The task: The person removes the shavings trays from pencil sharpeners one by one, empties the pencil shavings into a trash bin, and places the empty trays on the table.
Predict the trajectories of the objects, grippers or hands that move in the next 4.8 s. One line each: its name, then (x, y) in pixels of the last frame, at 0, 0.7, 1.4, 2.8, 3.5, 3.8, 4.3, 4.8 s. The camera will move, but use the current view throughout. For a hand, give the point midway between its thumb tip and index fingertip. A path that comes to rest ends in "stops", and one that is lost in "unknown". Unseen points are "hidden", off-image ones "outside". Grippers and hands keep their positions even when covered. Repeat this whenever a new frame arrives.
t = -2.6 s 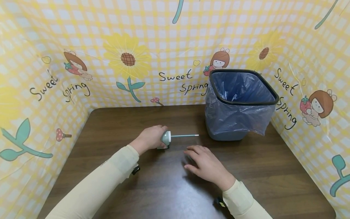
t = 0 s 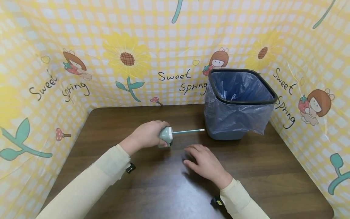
green pencil sharpener with pencil inserted: (165, 136) (167, 135) (168, 137) (171, 140) (170, 141) stops
translucent gray shavings tray: (171, 142) (173, 143) (173, 144) (176, 147) stops
left hand: (163, 135) (164, 135) (166, 135) (168, 140) (168, 141) stops
right hand: (179, 155) (175, 149) (173, 145) (168, 143) (169, 144) (169, 144) (168, 145) (168, 147)

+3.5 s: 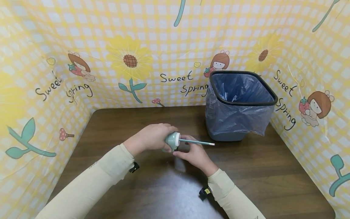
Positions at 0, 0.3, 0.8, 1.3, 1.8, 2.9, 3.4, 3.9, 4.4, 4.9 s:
green pencil sharpener with pencil inserted: (172, 141) (172, 141) (171, 143) (170, 143) (170, 142) (168, 140) (167, 140) (167, 139) (165, 138) (164, 137)
left hand: (169, 141) (169, 141) (169, 142) (168, 143) (167, 142) (164, 140) (164, 140) (164, 139) stops

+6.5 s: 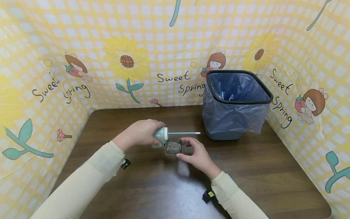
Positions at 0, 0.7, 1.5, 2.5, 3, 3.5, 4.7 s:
green pencil sharpener with pencil inserted: (160, 136) (160, 136) (159, 137) (160, 140) (160, 142) (161, 142) (162, 146)
left hand: (158, 136) (157, 136) (157, 137) (158, 140) (158, 141) (158, 141) (159, 146)

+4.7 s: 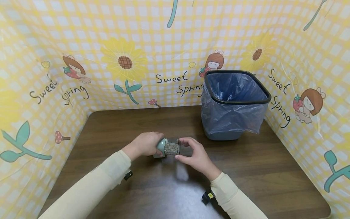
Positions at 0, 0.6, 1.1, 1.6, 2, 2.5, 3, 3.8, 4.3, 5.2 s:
translucent gray shavings tray: (172, 147) (172, 148) (172, 147) (173, 145) (174, 143) (175, 141) (175, 138) (177, 133) (178, 130) (178, 126)
right hand: (171, 148) (172, 149) (171, 148) (172, 145) (173, 144) (174, 141) (175, 139) (176, 134) (177, 131) (179, 127)

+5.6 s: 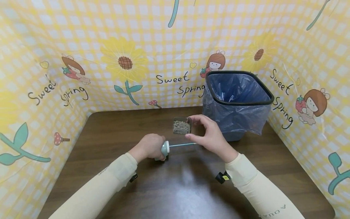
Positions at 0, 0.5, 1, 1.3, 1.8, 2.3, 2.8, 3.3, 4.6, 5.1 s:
translucent gray shavings tray: (182, 126) (183, 125) (182, 124) (182, 122) (183, 119) (184, 116) (187, 115) (189, 113) (191, 105) (193, 104)
right hand: (181, 127) (183, 126) (183, 125) (183, 123) (183, 120) (185, 118) (187, 117) (189, 115) (192, 108) (194, 106)

